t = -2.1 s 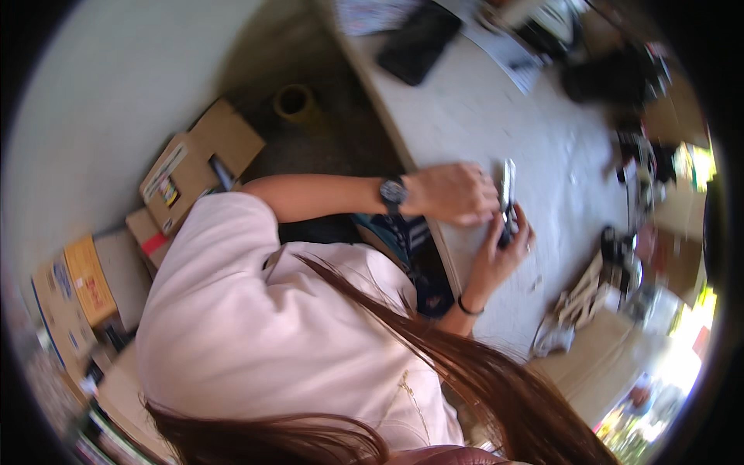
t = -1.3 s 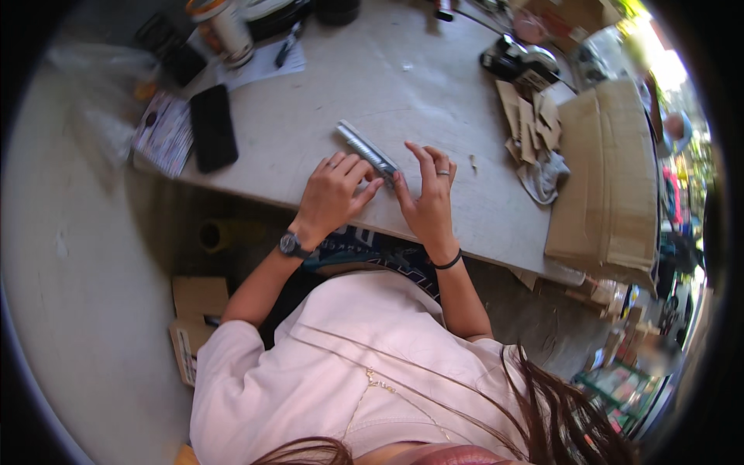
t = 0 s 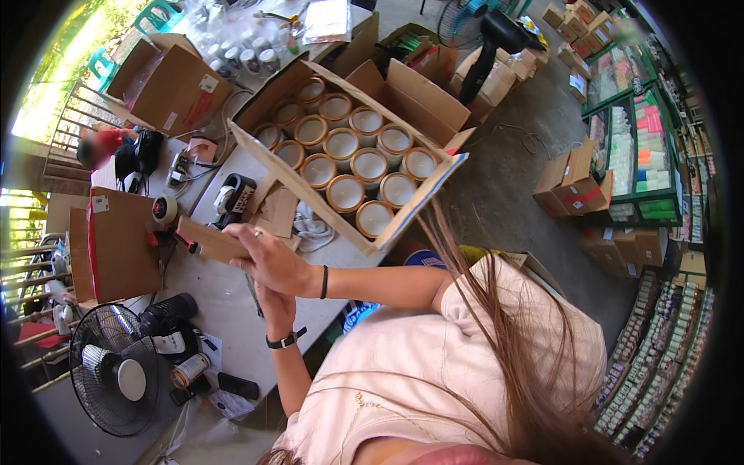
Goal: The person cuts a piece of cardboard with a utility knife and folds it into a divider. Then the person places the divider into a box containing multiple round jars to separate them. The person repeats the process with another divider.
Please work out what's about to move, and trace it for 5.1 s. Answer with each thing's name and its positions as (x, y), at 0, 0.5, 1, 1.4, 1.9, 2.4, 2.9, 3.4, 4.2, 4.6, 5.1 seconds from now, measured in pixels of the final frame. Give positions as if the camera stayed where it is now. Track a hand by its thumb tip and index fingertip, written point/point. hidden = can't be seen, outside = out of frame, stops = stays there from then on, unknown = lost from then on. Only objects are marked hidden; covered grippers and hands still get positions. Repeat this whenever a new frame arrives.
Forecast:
bunch of cardboard strips: (212, 242) (295, 199) (272, 181) (250, 227) (256, 223) (256, 229) (252, 229) (254, 228) (260, 216) stops
cardboard divider strip: hidden (311, 141) (338, 76) (316, 78) (306, 104) (332, 123) (353, 157) (373, 190) hidden hidden hidden
left hand: (258, 274)/(261, 252) (315, 209)/(322, 200) (284, 169)/(302, 164) (260, 216)/(274, 212) (270, 208)/(276, 206) (268, 211)/(274, 207) (263, 215)/(268, 209) (267, 214)/(273, 208) (277, 207)/(280, 203) stops
right hand: (236, 264)/(232, 232) (336, 168)/(334, 150) (357, 80)/(349, 73) (323, 82)/(317, 84) (311, 89)/(298, 91) (284, 109)/(292, 103) (316, 198)/(317, 165) (335, 212)/(333, 171) (341, 221)/(345, 186) (372, 244)/(373, 203) (367, 245)/(375, 213)

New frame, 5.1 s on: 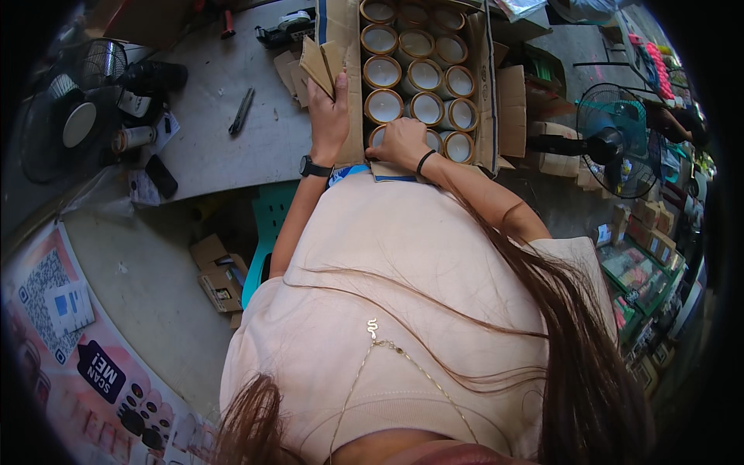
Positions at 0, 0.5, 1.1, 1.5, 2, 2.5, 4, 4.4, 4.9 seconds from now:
bunch of cardboard strips: (322, 64) (330, 65) (332, 67) (342, 72) (343, 71) (346, 72) (344, 67) (357, 74) (355, 72)
cardboard divider strip: hidden (443, 153) (401, 108) (394, 118) (384, 129) (382, 129) hidden hidden hidden
cardboard divider strip: hidden hidden hidden hidden hidden hidden (394, 77) (398, 81) (377, 88)
left hand: (345, 75)/(344, 71) (350, 75)/(349, 71) (351, 79)/(349, 77) (358, 82)/(354, 78) (359, 84)/(354, 78) (360, 85)/(354, 81) (355, 86)/(342, 77) (362, 90)/(352, 89) (358, 90)/(347, 82)
right hand: (367, 156)/(395, 142) (402, 106)/(416, 113) (418, 99)/(410, 91) (404, 115)/(396, 107) (392, 133)/(386, 130) (392, 124)/(399, 115) (404, 70)/(398, 62) (413, 77)/(409, 69) (383, 92)/(370, 77)

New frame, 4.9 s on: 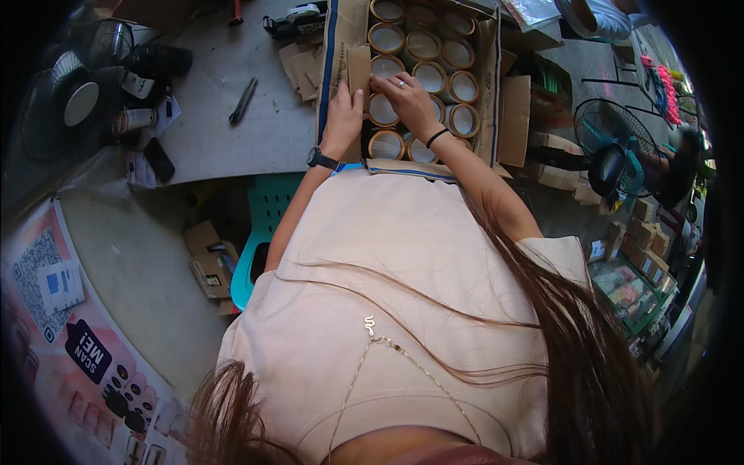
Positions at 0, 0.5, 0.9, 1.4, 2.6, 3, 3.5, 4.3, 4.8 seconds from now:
bunch of cardboard strips: (358, 70) (350, 63) (377, 80) (400, 49) hidden hidden hidden hidden hidden
left hand: (360, 88)/(350, 80) (356, 85)/(354, 77) (371, 94)/(371, 80) (378, 63)/(373, 52) (379, 88)/(376, 61) (376, 98)/(376, 69) (371, 90)/(374, 77) (372, 127)/(368, 123) (372, 126)/(373, 126)
right hand: (385, 92)/(373, 76) (377, 103)/(374, 75) (394, 71)/(389, 52) (422, 51)/(414, 41) (410, 73)/(409, 55) (404, 94)/(406, 95) (398, 82)/(398, 96) (385, 88)/(387, 95) (393, 86)/(392, 92)

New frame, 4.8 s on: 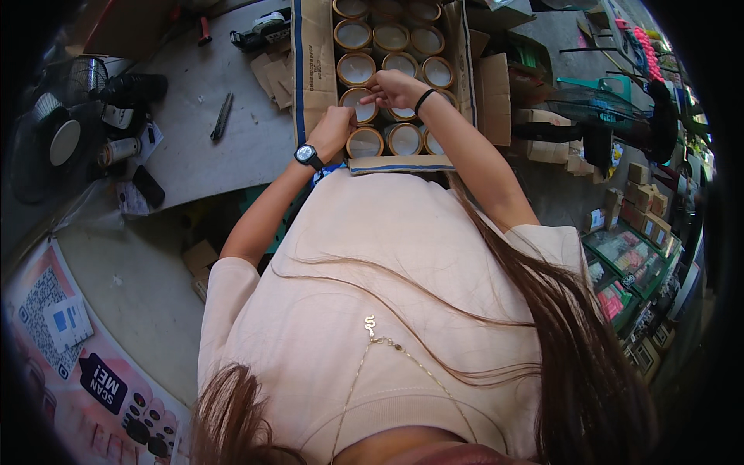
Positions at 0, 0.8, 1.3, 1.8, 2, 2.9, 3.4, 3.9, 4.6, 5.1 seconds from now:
cardboard divider strip: hidden hidden hidden hidden hidden hidden hidden hidden (351, 5) (370, 10)
left hand: (350, 125)/(351, 125) (357, 127)/(348, 125) (356, 128)/(351, 123) (358, 127)/(350, 123) (357, 125)/(346, 118) (350, 125)/(344, 114) (320, 115)/(288, 108) (346, 126)/(288, 109) (349, 128)/(297, 108) (348, 129)/(295, 108)
right hand: (366, 83)/(366, 88) (368, 127)/(374, 129) (373, 130)/(382, 124) (374, 124)/(383, 127) (369, 126)/(378, 130) (363, 122)/(371, 127) (344, 79)/(352, 78) (266, 75)/(270, 61) outside (398, 9)/outside

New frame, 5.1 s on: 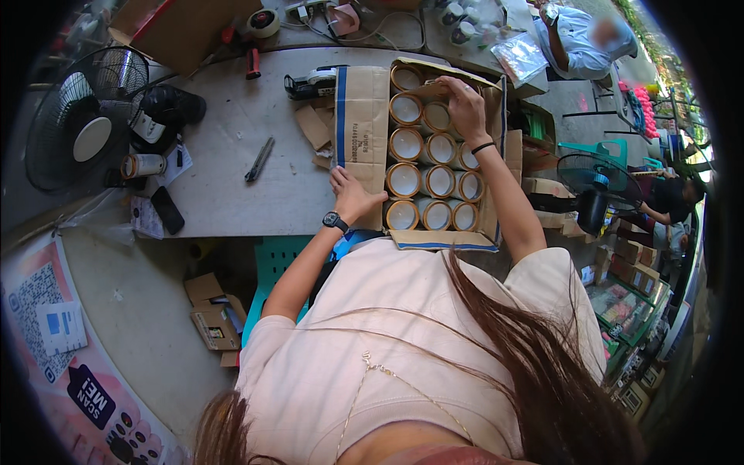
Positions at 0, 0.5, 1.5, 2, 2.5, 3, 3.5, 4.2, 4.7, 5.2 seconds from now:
cardboard divider strip: (428, 91) (402, 92) hidden hidden hidden hidden hidden hidden hidden hidden
short cardboard piece: (312, 126) (312, 126) (315, 122) (297, 108) (466, 97) (444, 85) (439, 94) (439, 89) hidden hidden
left hand: (385, 197)/(336, 167) (385, 195)/(333, 165) (338, 138)/(311, 139) (297, 114)/(290, 113) (419, 104)/(413, 88) (389, 99)/(389, 86) (384, 99)/(386, 88) (379, 100)/(383, 86) (368, 97)/(368, 80) (333, 124)/(307, 118)
right hand: (452, 94)/(439, 80) (408, 92)/(398, 76) (370, 141)/(376, 112) (397, 147)/(401, 127) (475, 97)/(468, 89) (432, 98)/(431, 88) (447, 105)/(439, 96) (442, 110)/(434, 102) (431, 117)/(435, 102) (423, 138)/(429, 124)

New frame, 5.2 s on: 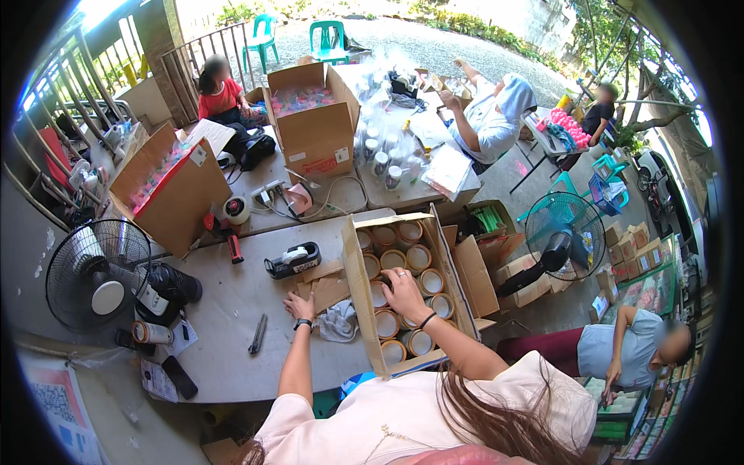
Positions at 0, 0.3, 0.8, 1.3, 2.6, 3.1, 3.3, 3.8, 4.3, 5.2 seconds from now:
bunch of long cardboard strips: (325, 291) (316, 297) (294, 308) (275, 312) (336, 275) (298, 311) (306, 310) (319, 302) (317, 301) (397, 274)
small cardboard strip: hidden hidden hidden hidden (414, 250) (403, 272) (414, 270) hidden hidden hidden
left hand: (313, 294)/(289, 293) (299, 296)/(289, 296) (273, 309)/(270, 310) (262, 312)/(256, 307) (315, 285)/(313, 283) (282, 323)/(283, 321) (288, 323)/(288, 320) (301, 314)/(297, 311) (300, 313)/(295, 310) (367, 278)/(361, 268)
right hand: (385, 287)/(386, 274) (381, 289)/(382, 277) (377, 293)/(377, 281) (381, 294)/(380, 285) (420, 248)/(415, 243) (404, 269)/(401, 269) (417, 266)/(411, 266) (398, 271)/(393, 264) (400, 270)/(393, 263) (434, 269)/(424, 262)

